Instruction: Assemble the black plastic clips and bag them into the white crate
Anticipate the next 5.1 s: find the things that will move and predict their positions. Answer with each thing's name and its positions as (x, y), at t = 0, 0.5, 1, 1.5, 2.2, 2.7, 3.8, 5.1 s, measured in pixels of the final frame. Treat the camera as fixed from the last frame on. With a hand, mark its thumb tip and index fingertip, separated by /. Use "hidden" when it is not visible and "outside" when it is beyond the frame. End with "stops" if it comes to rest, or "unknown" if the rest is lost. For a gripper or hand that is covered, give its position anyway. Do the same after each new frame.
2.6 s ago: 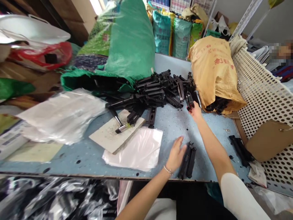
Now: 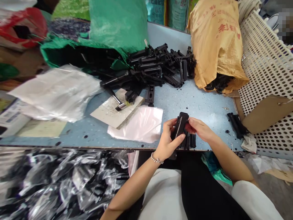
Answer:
black plastic clip: (179, 130) (177, 140) (179, 139) (176, 136) (172, 136) (168, 128) (185, 129) (185, 129)
black plastic clip: hidden hidden hidden hidden hidden hidden (177, 122) (177, 132)
left hand: (183, 136)/(176, 121) (178, 150)/(175, 130) (181, 149)/(178, 127) (177, 144)/(175, 126) (175, 140)/(173, 124) (168, 125)/(165, 115) (180, 117)/(180, 117) (172, 124)/(171, 116)
right hand: (188, 118)/(186, 128) (188, 134)/(189, 142) (191, 135)/(189, 136) (184, 128)/(183, 136) (177, 133)/(184, 132) (170, 149)/(174, 151) (182, 119)/(182, 112) (185, 78)/(187, 75)

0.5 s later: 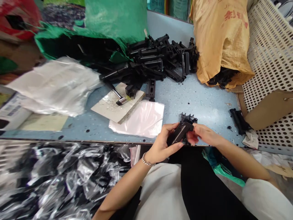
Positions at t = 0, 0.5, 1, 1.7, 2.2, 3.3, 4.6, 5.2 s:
black plastic clip: (179, 134) (181, 134) (178, 131) (174, 130) (170, 123) (187, 124) stops
black plastic clip: hidden hidden hidden hidden hidden (179, 117) (179, 127) (179, 127)
black plastic clip: hidden hidden hidden hidden hidden (184, 59) (186, 62) (176, 81)
left hand: (180, 145)/(177, 125) (183, 144)/(181, 121) (180, 138)/(177, 120) (177, 135)/(175, 118) (170, 119)/(167, 110) (183, 112)/(182, 112) (174, 120)/(172, 111) (169, 122)/(170, 112)
right hand: (191, 129)/(191, 137) (194, 130)/(191, 131) (187, 123)/(185, 131) (179, 128)/(187, 127) (172, 143)/(175, 146) (184, 114)/(184, 107) (187, 72)/(189, 68) (180, 83)/(178, 78)

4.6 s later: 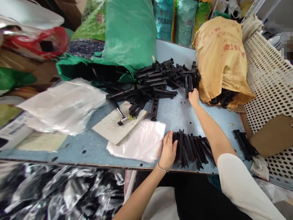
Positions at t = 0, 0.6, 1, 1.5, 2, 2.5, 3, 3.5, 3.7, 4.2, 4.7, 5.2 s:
black plastic clip: (179, 147) (179, 147) (179, 147) (179, 147) (179, 147) (179, 147) (179, 147) (179, 147) (179, 147) (179, 147) (181, 145) (176, 119)
black plastic clip: (189, 86) (178, 104) (177, 121) (168, 198) (170, 159) (173, 164) (168, 159) (151, 167) (155, 167) (139, 170) outside hidden
clear plastic bag: hidden hidden hidden hidden hidden hidden (147, 140) (145, 142) (144, 142) (153, 153) outside hidden
left hand: (175, 141)/(174, 131) (169, 145)/(171, 134) unknown
right hand: (189, 92)/(192, 88) (182, 102)/(180, 97) (185, 150)/(177, 157) (185, 149)/(181, 149) (194, 154)/(198, 144) (176, 173)/(176, 155) (181, 159)/(175, 159) (172, 157)/(161, 165) (172, 157)/(159, 164) (159, 162)/(157, 169) (186, 136)/(177, 135) (181, 123)/(179, 115)

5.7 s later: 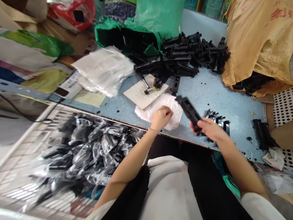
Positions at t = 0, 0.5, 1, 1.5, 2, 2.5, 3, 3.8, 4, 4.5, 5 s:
black plastic clip: (218, 124) (218, 124) (218, 124) (218, 124) (218, 124) (218, 124) (218, 124) (218, 124) (218, 124) (217, 125) (204, 123)
black plastic clip: (210, 118) (210, 118) (210, 118) (210, 118) (206, 124) (201, 121) (188, 126) (182, 119) (180, 116) hidden hidden
black plastic clip: (190, 114) (181, 129) (183, 122) (178, 118) (127, 163) hidden hidden hidden hidden hidden hidden
clear plastic bag: (165, 112) (166, 113) (165, 114) (177, 117) (127, 162) hidden hidden hidden hidden hidden hidden
clear plastic bag: hidden hidden hidden hidden hidden (163, 110) (167, 113) (180, 117) (181, 116) hidden hidden
left hand: (171, 113)/(171, 117) (162, 113)/(167, 114) (158, 118)/(164, 118) (176, 142)/(190, 133) (123, 165)/(124, 168) (175, 118)/(173, 117) (170, 113)/(170, 117) (176, 136)/(189, 128) (179, 145)/(184, 133) (137, 166)/(128, 170) (176, 117)/(174, 116)
right hand: (196, 121)/(191, 124) (182, 139)/(181, 134) (189, 130)/(184, 132) (178, 134)/(178, 124) (200, 127)/(203, 119) (202, 130)/(204, 119) (194, 129)/(187, 128) (187, 122)/(182, 127) (177, 136)/(174, 127) (209, 129)/(216, 123) (203, 132)/(204, 126)

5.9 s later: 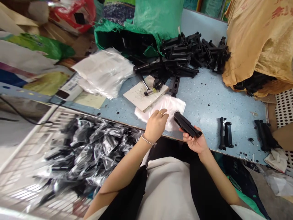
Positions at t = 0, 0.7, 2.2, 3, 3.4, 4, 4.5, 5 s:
black plastic clip: (226, 134) (226, 134) (192, 127) (188, 126) (155, 131) hidden hidden hidden
black plastic clip: (187, 126) (152, 147) hidden hidden hidden hidden hidden hidden
clear plastic bag: (168, 115) (152, 143) hidden hidden hidden hidden hidden hidden
clear plastic bag: hidden (162, 114) (166, 114) (172, 117) (143, 136) hidden hidden hidden
left hand: (164, 117)/(170, 116) (146, 165)/(155, 152) (173, 116)/(172, 120) (173, 129)/(184, 117) (167, 160)/(174, 146) (149, 147)/(148, 142) (143, 147)/(147, 144) (187, 104)/(187, 99)
right hand: (193, 126)/(180, 128) (178, 161)/(171, 146) (196, 126)/(184, 130) (192, 122)/(181, 130) (176, 164)/(169, 146) (187, 139)/(184, 136) (195, 99)/(191, 95) (198, 95)/(193, 102)

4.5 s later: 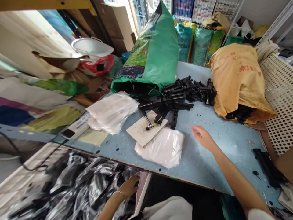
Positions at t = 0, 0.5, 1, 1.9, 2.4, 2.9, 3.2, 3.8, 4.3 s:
black plastic clip: hidden (193, 126) (210, 161) (212, 167) (214, 171) stops
black plastic clip with slots: (174, 119) (174, 119) (174, 119) (179, 117) (199, 148) (201, 151) (196, 157) (196, 156) (192, 151)
left hand: (139, 188)/(144, 183) (186, 140)/(185, 132) (215, 151)/(211, 154) unknown
right hand: (192, 131)/(188, 126) (195, 127)/(191, 132) (215, 149)/(212, 147) (177, 115)/(180, 111) (208, 145)/(207, 142) (213, 146)/(207, 149) (208, 151)/(207, 148) (205, 150)/(205, 153) (196, 174)/(198, 171)

